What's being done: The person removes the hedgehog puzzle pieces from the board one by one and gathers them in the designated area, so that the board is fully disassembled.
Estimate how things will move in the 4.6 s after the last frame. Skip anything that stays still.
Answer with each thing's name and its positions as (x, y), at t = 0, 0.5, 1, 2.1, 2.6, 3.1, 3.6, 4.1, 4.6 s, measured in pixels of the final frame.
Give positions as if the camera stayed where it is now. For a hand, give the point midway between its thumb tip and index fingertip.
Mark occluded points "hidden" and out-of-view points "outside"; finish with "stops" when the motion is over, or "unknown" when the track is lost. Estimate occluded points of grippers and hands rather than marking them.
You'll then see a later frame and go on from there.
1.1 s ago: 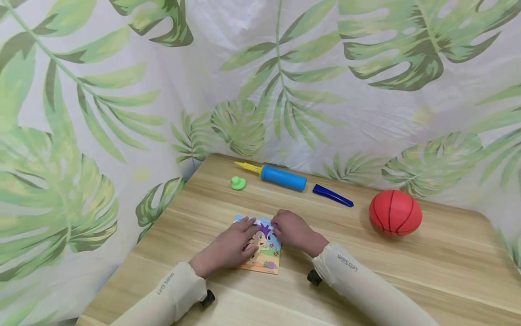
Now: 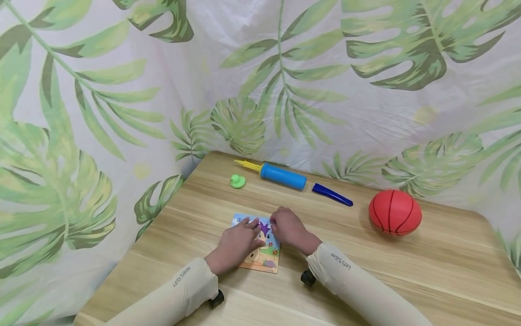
puzzle piece with pink butterfly: (270, 227) (271, 227) (271, 227) (331, 237) stops
left hand: (254, 234) (253, 234) (254, 234) (251, 227) (247, 231) (246, 225) (238, 231) stops
right hand: (263, 222) (262, 223) (261, 223) (320, 230) (319, 232) (309, 221) (257, 220) (248, 222) (248, 220)

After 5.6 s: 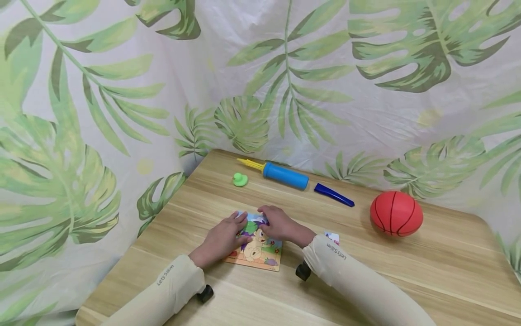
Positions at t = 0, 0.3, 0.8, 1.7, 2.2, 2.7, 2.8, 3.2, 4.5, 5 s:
puzzle piece with purple spikes and leaves: (257, 223) (257, 222) (266, 214) (308, 233) stops
left hand: (241, 227) (241, 227) (241, 227) (241, 227) (240, 227) (236, 216) (234, 220) (231, 228) stops
right hand: (249, 217) (249, 218) (257, 211) (297, 226) (295, 222) (277, 213) (271, 213) (248, 217) (234, 215) (232, 215)

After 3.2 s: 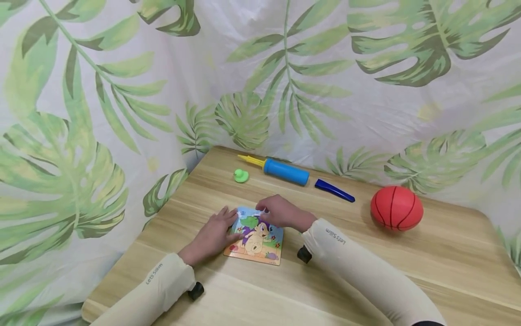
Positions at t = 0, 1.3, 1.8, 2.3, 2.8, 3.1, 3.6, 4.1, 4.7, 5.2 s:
hedgehog puzzle board: (255, 235) (255, 235) (255, 235) (255, 235) (255, 235) (255, 235) (255, 236) (239, 235) stops
puzzle piece with sky and green leaves: (245, 216) (244, 215) (244, 216) (244, 217) (283, 204) (295, 218) (293, 221) (286, 224) stops
left hand: (232, 223) (231, 223) (231, 223) (230, 221) (230, 221) (230, 221) (233, 222) (217, 224) (217, 223) (234, 224)
right hand: (248, 213) (235, 211) (233, 210) (233, 209) (272, 197) (284, 207) (281, 212) (275, 215) (273, 207) (253, 220)

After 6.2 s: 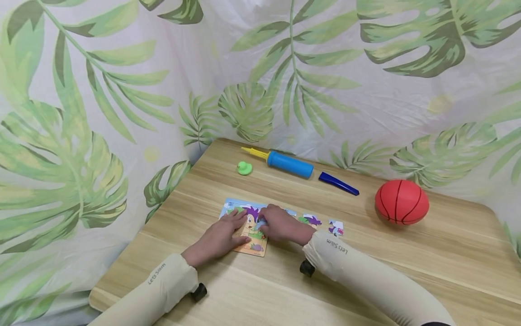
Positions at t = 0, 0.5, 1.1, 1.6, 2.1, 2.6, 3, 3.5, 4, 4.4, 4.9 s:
puzzle piece with snout and flower: (259, 228) (258, 227) (329, 218) (338, 244) stops
right hand: (250, 222) (250, 220) (316, 213) (328, 237) (328, 235) (324, 212) (296, 200) (255, 210) (233, 217) stops

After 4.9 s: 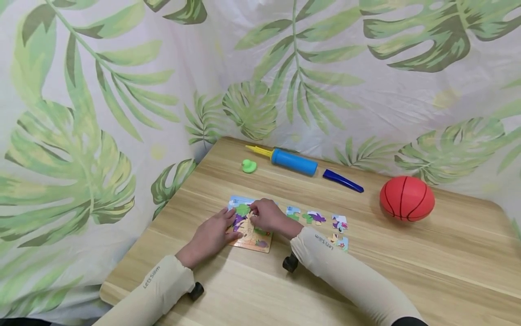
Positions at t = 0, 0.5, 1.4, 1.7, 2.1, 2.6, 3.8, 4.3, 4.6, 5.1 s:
hedgehog puzzle board: (249, 224) (249, 224) (249, 224) (253, 222) (260, 215) stops
puzzle piece with hedgehog face: (250, 222) (262, 208) (308, 239) stops
puzzle piece with purple back spikes: (237, 221) (237, 221) (237, 221) (237, 221) (237, 221) (237, 221) (245, 212) (245, 212) (247, 211) (281, 209)
left hand: (230, 223) (230, 223) (231, 223) (235, 221) (242, 213) (229, 217) stops
right hand: (241, 212) (248, 203) (300, 221) (306, 213) (293, 217) (267, 217) (238, 205) (237, 204) (237, 201) (270, 201)

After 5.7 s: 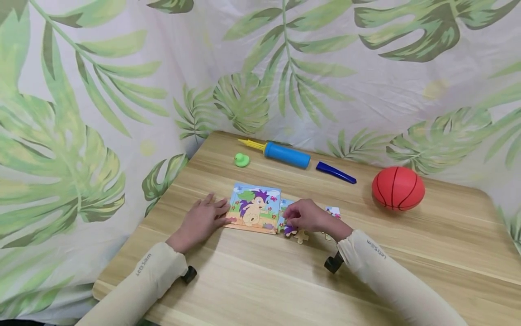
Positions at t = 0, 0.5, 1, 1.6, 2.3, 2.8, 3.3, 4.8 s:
hedgehog puzzle board: (253, 207) (251, 207) (241, 207) stops
orange puzzle piece with grey stone: (267, 225) (267, 225) (267, 225) (267, 225) (251, 218) (255, 213) (322, 227) (331, 257)
left hand: (222, 211) (228, 211) (218, 206) (228, 201) unknown
right hand: (276, 221) (274, 222) (274, 211) (247, 213) (240, 216) (247, 204) (310, 218) (259, 191)

